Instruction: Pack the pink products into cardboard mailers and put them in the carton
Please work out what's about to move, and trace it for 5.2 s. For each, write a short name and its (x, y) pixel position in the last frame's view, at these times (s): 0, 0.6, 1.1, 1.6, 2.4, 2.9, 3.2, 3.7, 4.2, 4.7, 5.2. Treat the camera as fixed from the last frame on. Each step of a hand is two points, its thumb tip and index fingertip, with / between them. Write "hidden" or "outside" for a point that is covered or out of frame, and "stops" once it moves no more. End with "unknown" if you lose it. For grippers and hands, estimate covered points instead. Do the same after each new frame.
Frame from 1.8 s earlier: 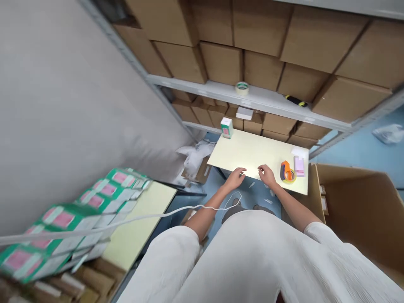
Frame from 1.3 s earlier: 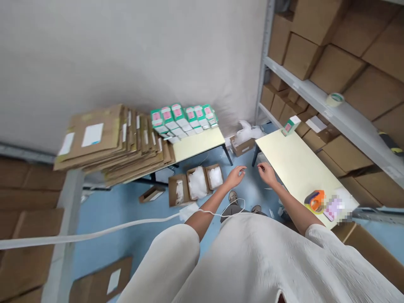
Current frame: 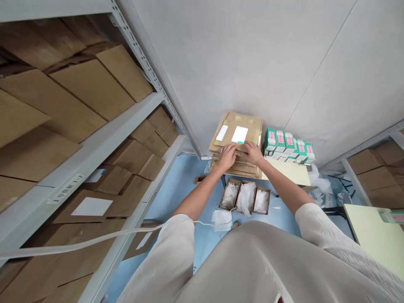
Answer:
small cardboard mailer with white labels: (238, 135) (239, 135) (238, 134) (239, 133) (245, 134) (242, 135) (243, 135) (242, 136) (254, 133) (313, 172) (384, 236)
left hand: (234, 154)/(239, 148) (235, 149)/(239, 145) (233, 149)/(238, 149) (235, 148)/(235, 141) (240, 150)/(240, 147) (238, 150)/(240, 147) (241, 153)/(241, 142) (241, 150)/(241, 142) (247, 147)/(256, 140) (308, 182)/(318, 182) (372, 237)/(385, 245)
right hand: (243, 153)/(242, 145) (243, 149)/(243, 144) (242, 151)/(241, 147) (244, 150)/(242, 147) (249, 151)/(249, 145) (254, 149)/(253, 146) (251, 153)/(250, 143) (248, 150)/(250, 141) (266, 149)/(262, 138) (323, 192)/(318, 181) (392, 262)/(385, 245)

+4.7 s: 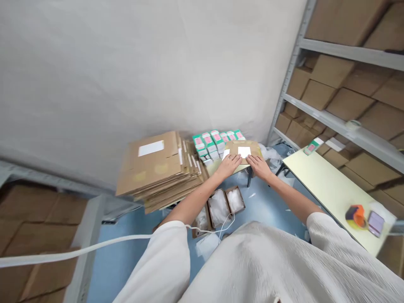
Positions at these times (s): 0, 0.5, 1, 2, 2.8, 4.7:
small cardboard mailer with white labels: (242, 153) (307, 167) (329, 176) (321, 176) (320, 174) (334, 165)
left hand: (236, 165)/(244, 159) (296, 174)/(305, 173) (315, 177)/(326, 180) (307, 179)/(315, 181) (310, 174)/(316, 173) (321, 158)/(323, 155)
right hand: (251, 165)/(245, 159) (312, 181)/(306, 173) (330, 188)/(326, 180) (324, 180)/(326, 176) (322, 180)/(321, 181) (352, 172)/(357, 170)

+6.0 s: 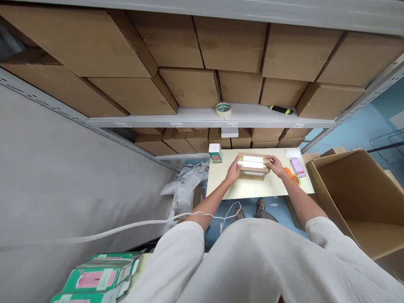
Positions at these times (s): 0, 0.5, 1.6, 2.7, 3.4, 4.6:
orange and blue tape dispenser: (291, 175) (291, 175) (295, 179) (282, 168) (258, 159) (258, 158)
left hand: (241, 164)/(239, 156) (244, 171)/(240, 161) (255, 173)/(257, 167) (255, 172)/(257, 167) (243, 174)/(248, 167) (245, 159)/(244, 156)
right hand: (264, 163)/(267, 160) (266, 168)/(269, 164) (280, 173)/(279, 170) (286, 172)/(285, 167) (266, 158)/(261, 156) (263, 166)/(263, 159)

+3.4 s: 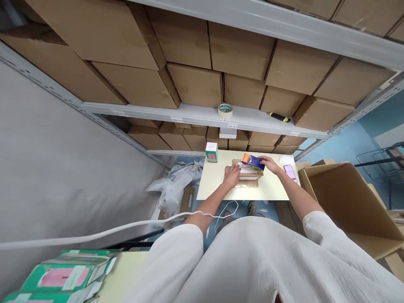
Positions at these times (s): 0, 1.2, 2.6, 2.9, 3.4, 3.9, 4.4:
left hand: (237, 176)/(242, 170) (241, 161)/(240, 158) (228, 162)/(224, 155) (226, 165)/(221, 160) (227, 166)/(223, 162) (233, 167)/(229, 162) (231, 166)/(232, 162)

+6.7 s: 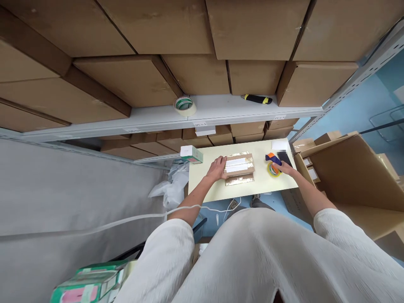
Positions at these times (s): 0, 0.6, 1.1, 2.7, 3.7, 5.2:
small cardboard mailer with white labels: (239, 167) (239, 167) (239, 166) (237, 168) (233, 161) (231, 160)

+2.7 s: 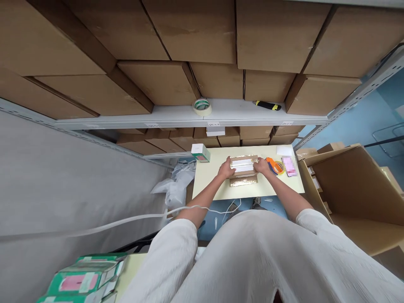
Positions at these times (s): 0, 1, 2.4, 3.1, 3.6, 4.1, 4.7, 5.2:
small cardboard mailer with white labels: (243, 169) (240, 161) (239, 160) (239, 161) (240, 165) stops
right hand: (254, 164)/(256, 161) (253, 170)/(255, 159) (255, 161)/(258, 160) (249, 160)/(244, 158) (250, 165)/(252, 163) (250, 173)/(247, 155) (254, 171)/(252, 157) (252, 175)/(249, 168)

